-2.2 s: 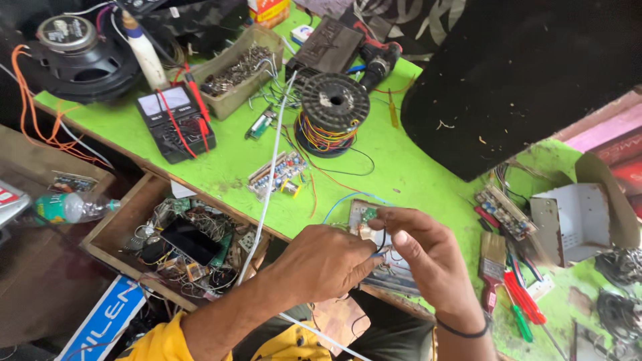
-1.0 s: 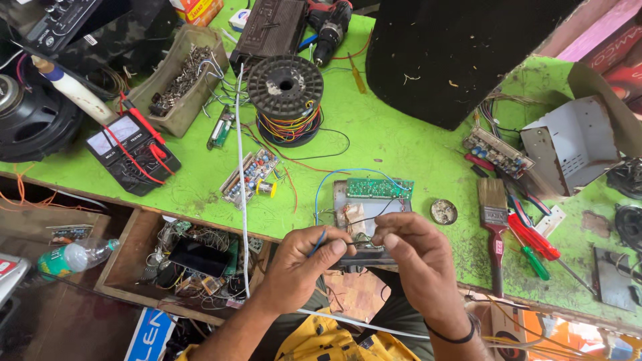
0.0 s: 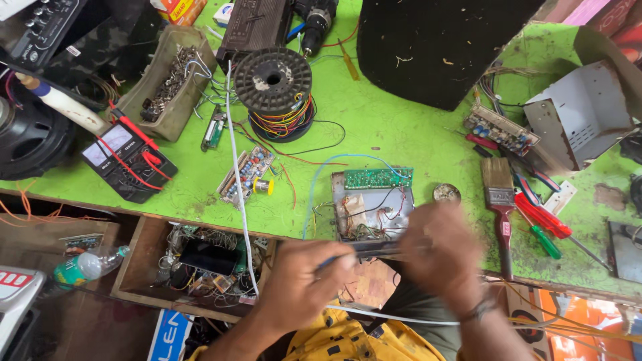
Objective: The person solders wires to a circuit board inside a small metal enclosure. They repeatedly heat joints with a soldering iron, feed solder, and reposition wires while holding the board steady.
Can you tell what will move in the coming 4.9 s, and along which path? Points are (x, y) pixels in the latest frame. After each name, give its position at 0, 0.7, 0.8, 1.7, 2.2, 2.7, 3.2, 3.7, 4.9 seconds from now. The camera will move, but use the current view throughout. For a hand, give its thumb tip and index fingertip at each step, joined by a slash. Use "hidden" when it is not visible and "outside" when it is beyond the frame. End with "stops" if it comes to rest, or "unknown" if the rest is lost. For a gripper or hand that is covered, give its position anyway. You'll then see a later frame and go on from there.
blue wire: (319, 170) (309, 190) (297, 195) (293, 159) stops
black wire: (366, 211) (323, 216) (306, 225) (294, 217) stops
thin red-brown wire: hidden (411, 213) (411, 213) (411, 213) (398, 210) (386, 200) (384, 199) (385, 207) (382, 207)
left hand: (348, 260)/(350, 262) (245, 243)/(257, 243) (174, 234)/(188, 227) (146, 187)/(137, 175) (347, 224)/(346, 208) (380, 235)/(384, 224) (382, 236)/(386, 228) (383, 236)/(385, 229) (378, 247)/(377, 238)
right hand: (411, 217)/(413, 209) (467, 188)/(468, 187) (462, 184)/(464, 178) (436, 194)/(438, 188) (432, 225)/(432, 219) (414, 208)/(413, 203) (420, 199)/(418, 199) (408, 216)/(430, 188) (392, 240)/(391, 236)

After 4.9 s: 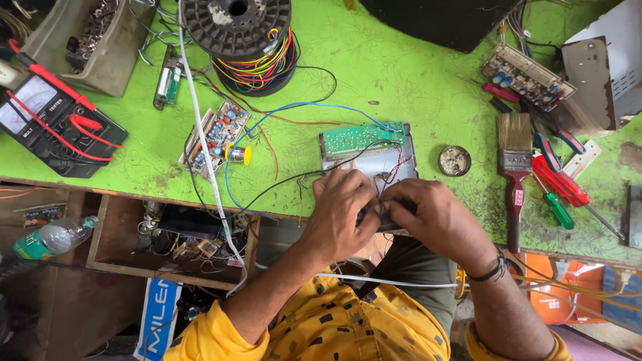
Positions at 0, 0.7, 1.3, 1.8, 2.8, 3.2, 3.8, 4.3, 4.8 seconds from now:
thin red-brown wire: (386, 189) (403, 180) (389, 189) (400, 180) (400, 181) (384, 190) (394, 190) (392, 192) (399, 197)
right hand: (388, 208)/(388, 202) (394, 206)/(396, 196) (397, 207)/(394, 201) (395, 210)/(395, 205) (398, 215)/(391, 199) (405, 205)/(402, 192) (401, 208)/(399, 200) (403, 207)/(399, 202) (414, 203)/(409, 203)

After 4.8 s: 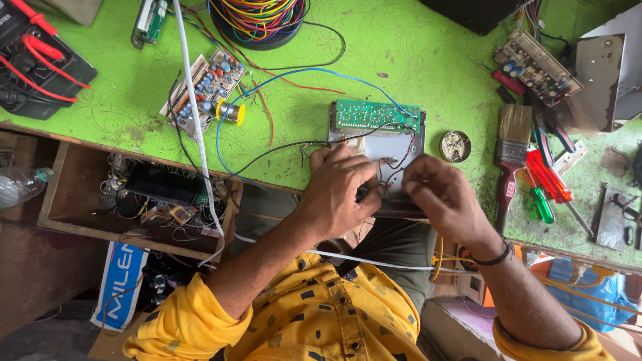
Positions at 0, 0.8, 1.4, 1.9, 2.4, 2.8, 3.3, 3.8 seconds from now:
black wire: (271, 151) (271, 151) (271, 151) (271, 151) (271, 151) (271, 151) (271, 151) (229, 153)
thin red-brown wire: (393, 176) (394, 179) (402, 164) (390, 178) (386, 177) (392, 177) hidden hidden
left hand: (375, 196)/(370, 183) (374, 198)/(371, 187) (376, 199)/(372, 188) (377, 196)/(368, 188) (377, 196)/(371, 186) (372, 193)/(364, 187) (367, 156)/(369, 141) (343, 94)/(338, 69)
right hand: (407, 185)/(402, 184) (400, 196)/(395, 188) (394, 194)/(393, 186) (403, 189)/(402, 185) (395, 191)/(391, 183) (403, 182)/(411, 174) (481, 179)/(480, 172) (480, 158)/(487, 149)

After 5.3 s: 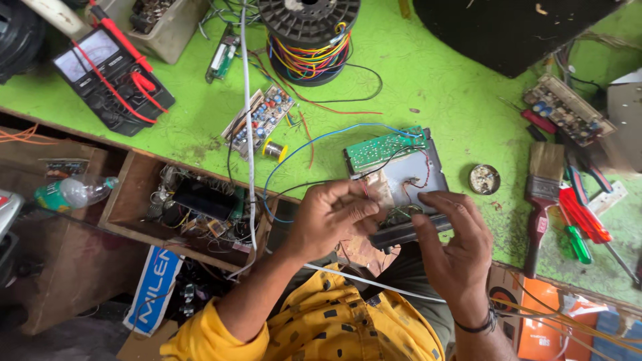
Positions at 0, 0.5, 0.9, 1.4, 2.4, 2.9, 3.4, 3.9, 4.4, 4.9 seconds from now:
blue wire: (306, 144) (306, 144) (306, 144) (306, 144) (471, 99) (488, 182) stops
black wire: (296, 188) (310, 184) stops
yellow solder spool: (275, 150) (275, 150) (275, 150) (275, 150) (508, 132) (514, 122) stops
round flux tin: (485, 179) (485, 179) (485, 179) (485, 179) (485, 179) (483, 178) (441, 228) (402, 235) (397, 238) (412, 231)
left hand: (373, 208)/(381, 201) (397, 249)/(400, 239) (390, 243)/(393, 240) (378, 218)/(380, 218) (382, 206)/(391, 202) (375, 206)/(379, 204) (395, 219)/(390, 214) (383, 226)/(378, 225) (383, 226)/(375, 224) (394, 237)/(391, 235)
right hand: (417, 216)/(425, 196) (406, 246)/(406, 235) (399, 245)/(404, 245) (408, 212)/(419, 211) (492, 134)/(521, 114) (468, 198)/(492, 161) (444, 251)/(433, 207) (381, 259)/(408, 209) (379, 263)/(407, 217) (401, 251)/(421, 206)

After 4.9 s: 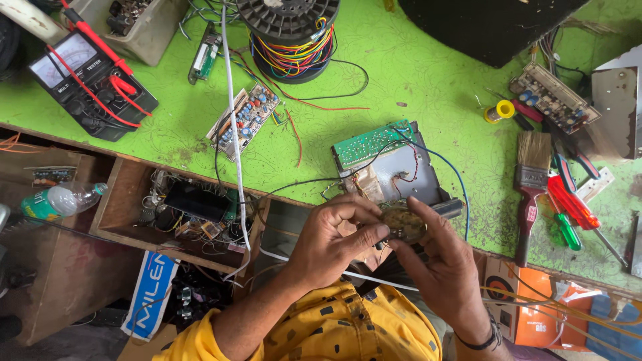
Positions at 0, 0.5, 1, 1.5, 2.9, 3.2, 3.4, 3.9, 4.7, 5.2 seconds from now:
green circuit board: (374, 143) (374, 143) (374, 143) (382, 139) (385, 150) (387, 151) (385, 148) (384, 149) (391, 148) (393, 150)
black wire: (301, 183) (299, 182) (268, 194) (281, 187) (288, 188) (294, 198) (352, 172) (357, 168) (326, 186) (306, 198)
round flux tin: (403, 225) (399, 228) (496, 154) (474, 161) stops
left hand: (384, 231)/(382, 229) (383, 231)/(377, 233) (350, 162)/(346, 166) (364, 143)/(352, 142) (383, 141)/(374, 140) (376, 153)/(367, 150) (365, 154)/(360, 152) (356, 164)/(349, 165) (378, 157)/(368, 153) (386, 153)/(379, 148)
right hand: (393, 245)/(411, 199) (392, 249)/(406, 209) (476, 167)/(512, 141) (475, 153)/(498, 147) (391, 176)/(409, 127) (385, 172)/(413, 123) (435, 181)/(469, 137) (585, 304)/(624, 305) (578, 293)/(603, 295) (588, 283)/(612, 285)

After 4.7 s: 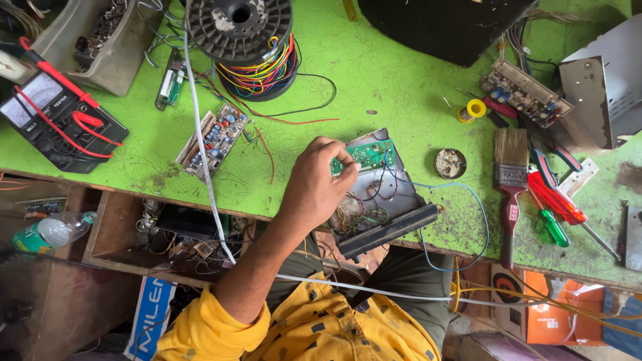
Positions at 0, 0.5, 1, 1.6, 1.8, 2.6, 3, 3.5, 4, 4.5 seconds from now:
green circuit board: (363, 157) (366, 158) (368, 159) (366, 160) (366, 162) (360, 154) (376, 161) (366, 162) stops
black wire: (304, 200) (285, 213) (287, 212) (290, 211) (290, 211) (292, 204) (291, 207) (289, 210) stops
blue soldering iron: hidden (547, 287) (457, 142) (581, 249) (552, 300) (507, 266) (523, 263) (595, 242) (471, 268) (460, 235)
left hand: (354, 166)/(345, 163) (362, 162)/(355, 158) (367, 162)/(360, 158) (374, 174)/(366, 172) (374, 174)/(363, 173) (383, 162)/(372, 160) (378, 154)/(368, 152) (372, 175)/(365, 172) (366, 178)/(363, 179) (366, 183)/(361, 184)
right hand: (579, 289)/(606, 289) (586, 279)/(610, 280) (396, 181)/(407, 168) (536, 281)/(561, 258) (582, 335)/(580, 300) (506, 283)/(522, 270) (526, 290)/(541, 280) (559, 270)/(576, 257) (474, 275)/(490, 264) (463, 244)/(469, 235)

